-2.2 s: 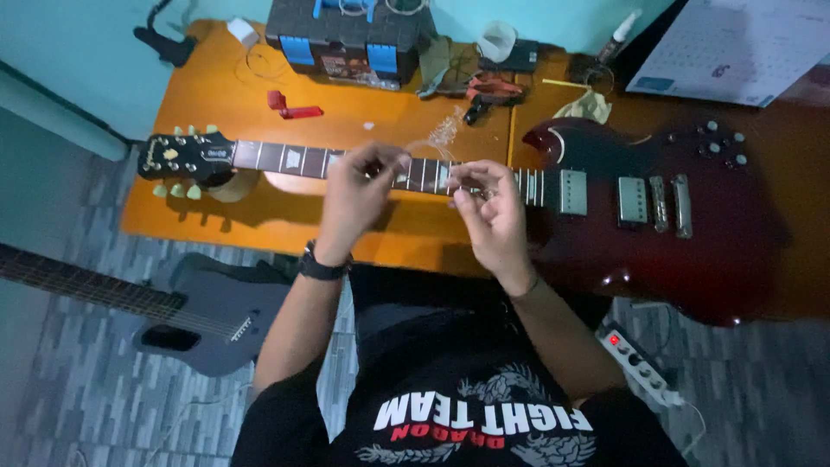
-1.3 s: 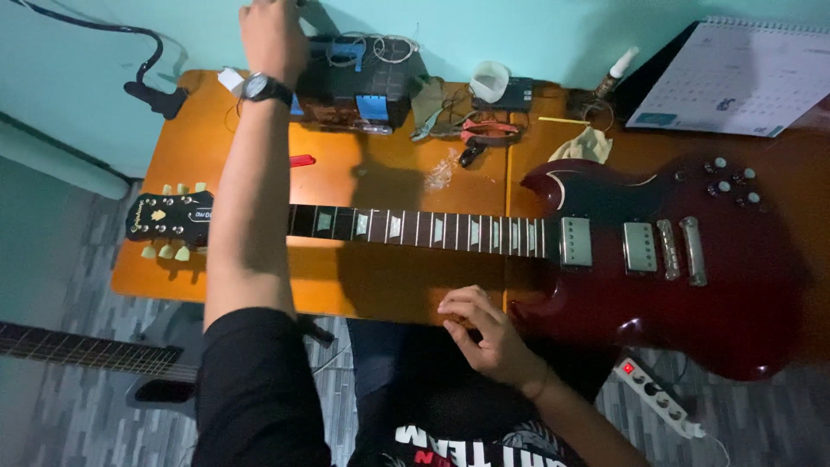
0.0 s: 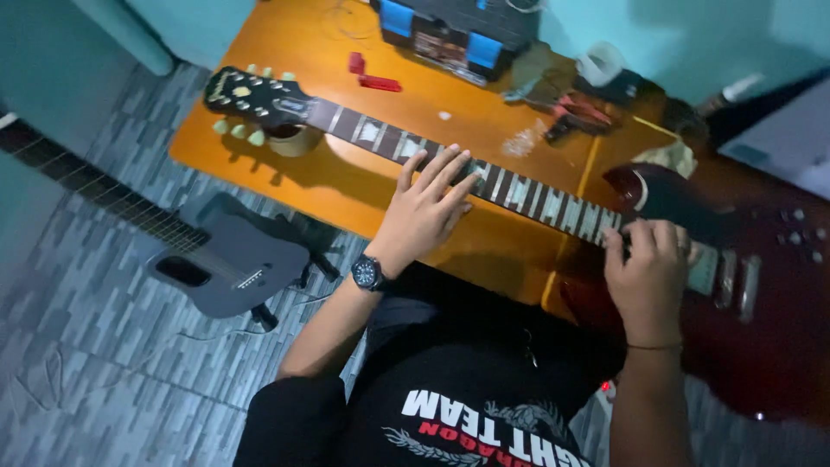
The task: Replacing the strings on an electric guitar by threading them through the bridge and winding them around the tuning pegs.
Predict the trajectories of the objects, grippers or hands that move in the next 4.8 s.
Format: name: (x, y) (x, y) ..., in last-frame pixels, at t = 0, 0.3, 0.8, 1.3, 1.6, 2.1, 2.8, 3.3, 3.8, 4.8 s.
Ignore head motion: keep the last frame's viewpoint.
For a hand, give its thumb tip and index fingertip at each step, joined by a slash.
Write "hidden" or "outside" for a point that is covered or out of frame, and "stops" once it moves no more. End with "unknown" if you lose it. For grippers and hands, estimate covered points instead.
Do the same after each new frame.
thin metal guitar string: (499, 175) (499, 175) (499, 175) (442, 137) (443, 141) (442, 144) (450, 153) (455, 154) (535, 160) (536, 161)
left hand: (468, 199)/(474, 176) (273, 128)/(277, 108) (235, 83)/(234, 78) (219, 58)/(227, 52) (207, 61)/(222, 55) (234, 46)/(233, 53) (405, 205)/(415, 192) (605, 211)/(615, 197) (714, 225)/(752, 203) (712, 209)/(730, 212)
right hand: (610, 231)/(625, 234) (567, 209)/(578, 206) (390, 163)/(391, 136) (259, 89)/(265, 84) (261, 75)/(259, 84) (263, 87)/(241, 91) (319, 165)/(303, 155) (761, 220)/(766, 206) (789, 251)/(792, 224) (756, 247)/(754, 234)

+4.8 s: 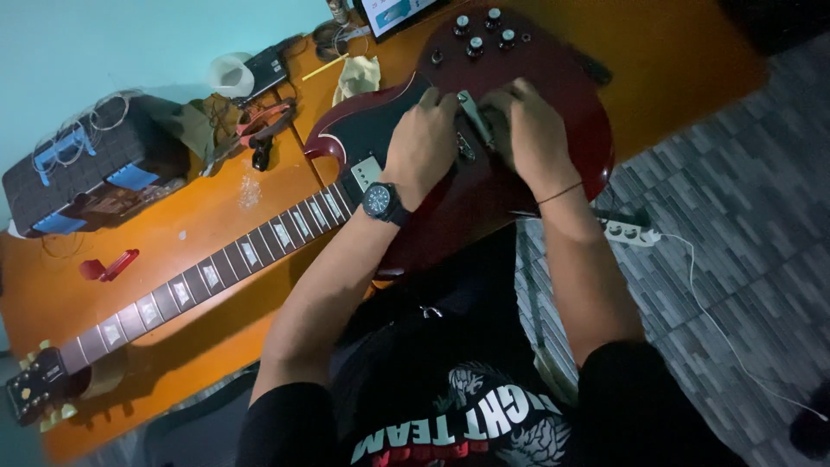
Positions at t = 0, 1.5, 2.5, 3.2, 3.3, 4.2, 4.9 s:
thin metal guitar string: (311, 201) (488, 112) (506, 101) (484, 168) (490, 147) (330, 292) (328, 308)
left hand: (440, 123)/(454, 111) (449, 122)/(455, 115) (451, 115)/(460, 113) (481, 255)/(484, 205) (411, 278)/(429, 266) (318, 317)/(332, 315) (311, 328)/(327, 344)
right hand: (499, 116)/(488, 107) (508, 102)/(499, 110) (522, 89)/(521, 98) (513, 153)/(500, 160) (533, 126)/(522, 131) (597, 20)/(621, 11) (351, 292)/(337, 290)

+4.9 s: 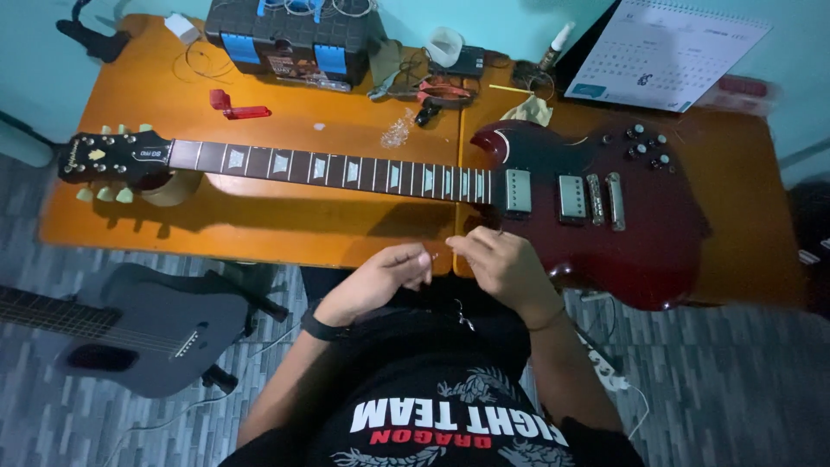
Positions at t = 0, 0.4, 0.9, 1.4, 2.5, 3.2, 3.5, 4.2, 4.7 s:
thin metal guitar string: (440, 250) (433, 260) (433, 240) (438, 250) (435, 246) (445, 262) (438, 266) (432, 256) (449, 280)
left hand: (426, 255)/(429, 275) (431, 266)/(437, 284) (399, 243)/(412, 244) (411, 267)/(436, 240) (408, 243)/(425, 246) (417, 280)/(429, 284) (440, 288)/(441, 287) (423, 267)/(428, 266) (452, 291)/(456, 303)
right hand: (459, 251)/(445, 243) (449, 260)/(433, 253) (453, 253)/(446, 239) (418, 268)/(424, 270) (436, 260)/(439, 271) (462, 255)/(456, 250) (439, 275)/(445, 280) (450, 267)/(451, 271) (459, 268)/(450, 267)

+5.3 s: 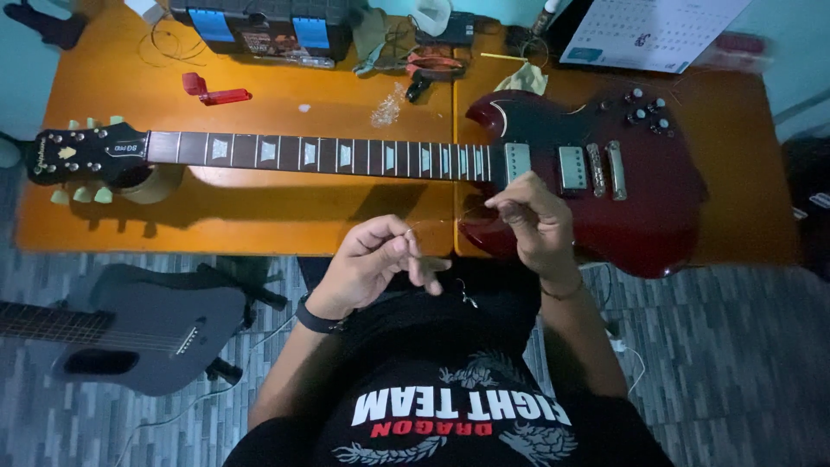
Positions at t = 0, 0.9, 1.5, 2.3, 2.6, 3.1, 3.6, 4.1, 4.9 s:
thin metal guitar string: (434, 241) (450, 239) (441, 228) (446, 230) (452, 234) (443, 256) (451, 236) (448, 234) (442, 233)
left hand: (406, 242)/(417, 252) (452, 245)/(462, 249) (425, 223)/(437, 225) (441, 229)/(447, 236) (444, 228)/(453, 234) (444, 232)/(445, 250) (444, 221)/(446, 236) (441, 222)/(440, 236) (427, 229)/(428, 228)
right hand: (498, 206)/(486, 207) (457, 210)/(448, 211) (457, 206)/(453, 202) (452, 241)/(446, 225) (460, 234)/(457, 227) (463, 238)/(466, 233) (476, 209)/(468, 196) (447, 241)/(448, 232) (470, 220)/(463, 221)

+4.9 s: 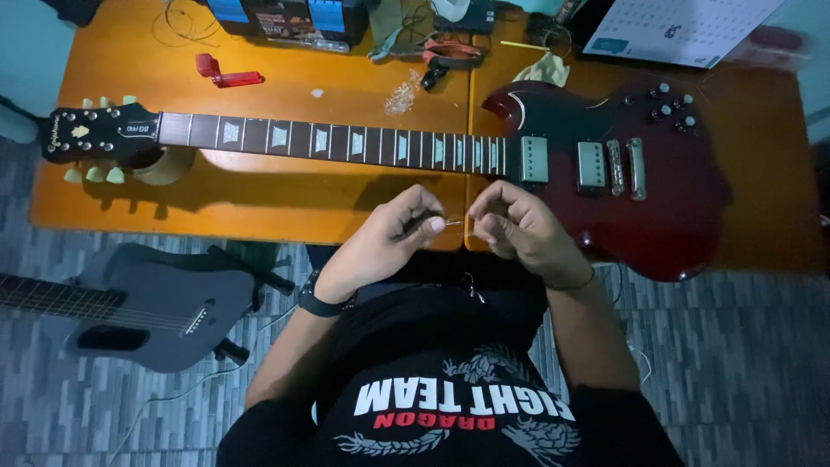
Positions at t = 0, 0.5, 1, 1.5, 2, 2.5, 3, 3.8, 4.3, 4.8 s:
thin metal guitar string: (454, 227) (451, 227) (448, 231) (454, 221) (440, 216) (436, 226) (435, 223) (441, 223) (433, 220) (431, 218)
left hand: (439, 223)/(440, 222) (434, 223)/(437, 223) (433, 220)/(434, 226) (448, 220)/(437, 220) (437, 204)/(424, 208) (439, 224)/(431, 219) (419, 206)/(426, 210) (430, 217)/(428, 221) (438, 223)/(431, 225) (424, 215)/(406, 225)
right hand: (483, 215)/(476, 215) (477, 213)/(470, 217) (467, 222)/(488, 228) (471, 209)/(487, 221) (461, 215)/(442, 218) (468, 208)/(448, 230) (462, 216)/(447, 210) (455, 211)/(450, 210) (444, 215)/(441, 212) (446, 215)/(438, 218)

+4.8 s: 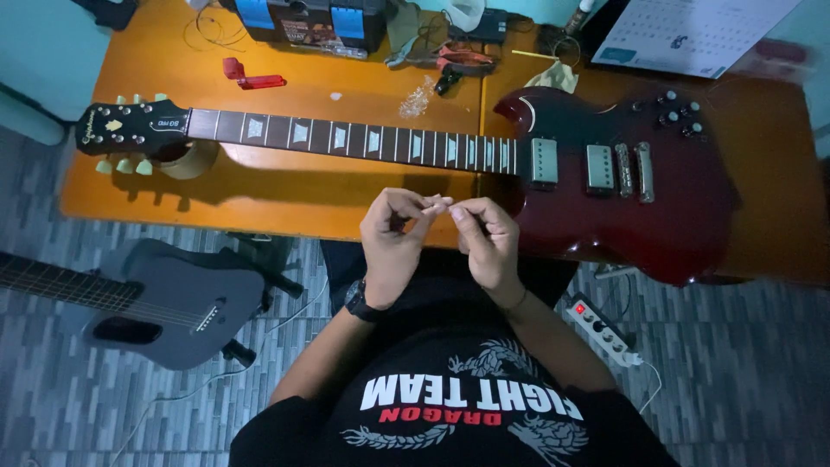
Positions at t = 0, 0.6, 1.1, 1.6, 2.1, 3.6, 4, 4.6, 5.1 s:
thin metal guitar string: (444, 210) (444, 213) (438, 213) (435, 212) (430, 223) (461, 203) (444, 196) stops
left hand: (437, 206)/(419, 215) (439, 209)/(429, 193) (426, 216)/(424, 214) (432, 215)/(435, 208) (416, 212)/(425, 191) (441, 195)/(451, 195) (435, 181)/(437, 186) (443, 185)/(450, 185) (434, 185)/(443, 185)
right hand: (458, 209)/(450, 212) (462, 208)/(449, 215) (450, 206)/(441, 206) (458, 203)/(445, 205) (448, 220)/(435, 222) (470, 196)/(465, 188) (463, 196)/(463, 193) (471, 194)/(466, 186) (441, 221)/(449, 205)

